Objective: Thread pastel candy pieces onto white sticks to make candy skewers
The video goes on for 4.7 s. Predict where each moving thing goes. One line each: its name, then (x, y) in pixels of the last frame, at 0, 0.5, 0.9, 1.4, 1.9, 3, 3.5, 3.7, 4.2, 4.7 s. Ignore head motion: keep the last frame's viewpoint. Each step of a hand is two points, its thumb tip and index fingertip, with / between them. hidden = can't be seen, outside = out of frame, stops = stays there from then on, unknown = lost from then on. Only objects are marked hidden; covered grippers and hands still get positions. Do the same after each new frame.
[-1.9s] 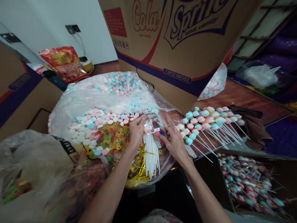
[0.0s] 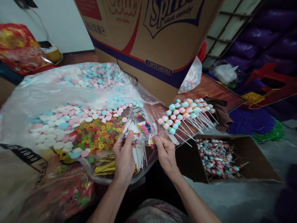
clear printed candy wrapper: (143, 138) (145, 136) (152, 135) (146, 130) (144, 128) (139, 129) (141, 132) stops
pastel candy skewer: (166, 126) (166, 126) (166, 126) (168, 125) (173, 132) (166, 136) (162, 141) (158, 140) (155, 137) (147, 140)
left hand: (134, 130)/(132, 130) (128, 128)/(132, 135) (139, 131)/(137, 132) (133, 128)/(135, 128) (131, 125)/(133, 127) (125, 123)/(127, 125) (125, 124)/(127, 128) (129, 125)/(130, 130) (127, 124)/(130, 126) (140, 121)/(144, 128)
right hand: (155, 136)/(157, 149) (161, 136)/(164, 149) (168, 133)/(168, 146) (183, 133)/(179, 135) (191, 144)/(189, 143) (185, 146)/(182, 146) (181, 149)/(178, 148) (176, 149)/(173, 150) (170, 148)/(167, 151) (159, 154)/(154, 155)

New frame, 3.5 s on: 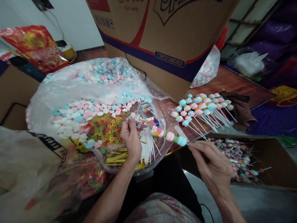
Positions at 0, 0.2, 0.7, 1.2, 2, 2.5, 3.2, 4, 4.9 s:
clear printed candy wrapper: (149, 127) (149, 127) (150, 126) (151, 127) (151, 124) (146, 119) (117, 124) hidden (152, 122)
pastel candy skewer: (171, 137) (167, 136) (163, 133) (155, 135) (152, 126) (146, 120) (118, 126) hidden (152, 124)
gold twist tie: hidden hidden hidden hidden hidden hidden hidden (133, 138) (148, 140)
left hand: (134, 118)/(135, 122) (137, 120)/(139, 124) (135, 119)/(138, 120) (149, 116)/(152, 123) (157, 121)/(159, 126) (155, 129)/(161, 131) (121, 136)/(121, 140) unknown
right hand: (192, 147)/(188, 145) (185, 146)/(182, 147) (179, 145)/(176, 147) (167, 150)/(162, 150) (162, 148)/(162, 155) (154, 142)/(156, 149) (142, 142)/(141, 144) (138, 140)/(142, 143) (149, 139)/(153, 140)

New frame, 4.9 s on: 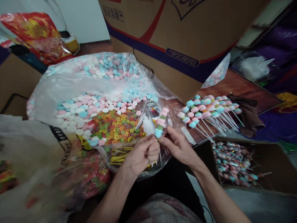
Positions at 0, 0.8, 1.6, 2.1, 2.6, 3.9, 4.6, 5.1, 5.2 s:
clear printed candy wrapper: (161, 122) (158, 121) (155, 117) (177, 130) (187, 126) hidden hidden hidden hidden
pastel candy skewer: (161, 123) (157, 123) (156, 119) (177, 129) (187, 128) hidden hidden hidden hidden
clear printed candy wrapper: hidden hidden hidden hidden hidden (165, 123) (167, 126) (170, 128) (170, 129)
left hand: (159, 137)/(154, 143) (158, 134)/(155, 134) (149, 120)/(162, 129) (166, 128)/(175, 138) unknown
right hand: (159, 139)/(162, 140) (162, 133)/(163, 137) (167, 131)/(165, 137) (183, 134)/(177, 136) (196, 147)/(191, 155) (166, 124)/(169, 130) (176, 129)/(176, 140) (185, 130)/(186, 142) (194, 128)/(191, 136)

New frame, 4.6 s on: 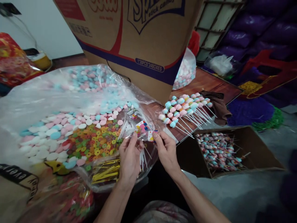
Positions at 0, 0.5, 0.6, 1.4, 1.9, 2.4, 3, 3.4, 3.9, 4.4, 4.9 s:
clear printed candy wrapper: (145, 133) (149, 133) (149, 135) (141, 129) (142, 132) (142, 131) (142, 133) (140, 130) (143, 130) (140, 129) (139, 131)
pastel candy skewer: (167, 120) (167, 120) (167, 120) (165, 132) (160, 139) (156, 137) (152, 137) (147, 137) (147, 136) (144, 132) (142, 134)
left hand: (139, 131)/(138, 133) (139, 130)/(135, 131) (138, 128)/(134, 130) (129, 126)/(130, 127) (133, 124)/(132, 124) (131, 126)/(130, 126) (132, 125)/(136, 125) (138, 124)/(144, 127) (141, 125)/(146, 130) (153, 130)/(153, 133) (132, 118)/(139, 123)
right hand: (154, 134)/(156, 145) (163, 133)/(166, 144) (171, 129)/(170, 138) (183, 141)/(179, 140) (178, 144)/(175, 145) (173, 144)/(168, 145) (169, 145)/(165, 146) (162, 148)/(156, 149) (158, 147)/(154, 152) (157, 146)/(151, 149) (155, 145)/(151, 148)

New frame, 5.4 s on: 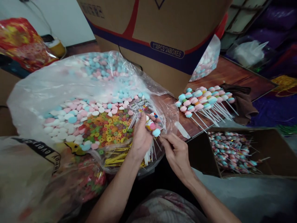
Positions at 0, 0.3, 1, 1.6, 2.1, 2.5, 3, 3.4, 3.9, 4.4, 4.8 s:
clear printed candy wrapper: (149, 123) (151, 123) (147, 114) (139, 115) (134, 120) (100, 117) (106, 114) (129, 118) (128, 115) (139, 112) (144, 116)
pastel candy skewer: (151, 126) (152, 125) (147, 116) (139, 117) (135, 121) (101, 119) (106, 116) (129, 119) (128, 117) (139, 113) (143, 118)
gold twist tie: hidden hidden hidden hidden hidden hidden hidden (140, 134) (141, 133) (139, 126) (137, 129)
left hand: (145, 111)/(152, 118) (148, 113)/(156, 118) (158, 121)/(160, 122) (147, 124)/(150, 124) (147, 130)/(151, 128) (110, 128)/(107, 133) (109, 127)/(109, 132) (128, 127)/(126, 129) (130, 127)/(127, 128) (140, 128)/(138, 128) (140, 128)/(137, 134)
right hand: (163, 138)/(157, 141) (161, 135)/(156, 139) (160, 141)/(160, 150) (156, 139)/(154, 147) (147, 134)/(147, 140) (133, 143)/(133, 149) (140, 146)/(139, 151) (138, 132)/(142, 130) (144, 125)/(147, 125) (143, 126)/(145, 126) (143, 129)/(146, 132)

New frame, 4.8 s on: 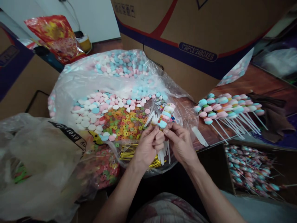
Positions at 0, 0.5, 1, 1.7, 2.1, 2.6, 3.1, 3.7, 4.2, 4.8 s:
clear printed candy wrapper: (166, 115) (174, 118) (165, 114) (185, 129) (196, 123) hidden hidden hidden hidden hidden
pastel candy skewer: (166, 116) (174, 119) (165, 115) (184, 131) (195, 125) hidden hidden hidden hidden hidden
gold twist tie: (158, 126) (167, 132) (163, 128) hidden hidden hidden hidden hidden hidden hidden
clear printed candy wrapper: hidden hidden hidden hidden hidden (166, 116) (168, 118) (176, 122) (175, 123) (179, 122)
left hand: (162, 126)/(157, 132) (170, 131)/(168, 130) (166, 129)/(162, 128) unknown
right hand: (165, 128)/(166, 131) (169, 130)/(172, 132) (171, 134)/(163, 130) (193, 133)/(189, 137) (193, 148)/(188, 151) (249, 149)/(246, 145) (171, 118)/(172, 121) (183, 120)/(184, 132) (190, 122)/(192, 135) (195, 121)/(198, 136)

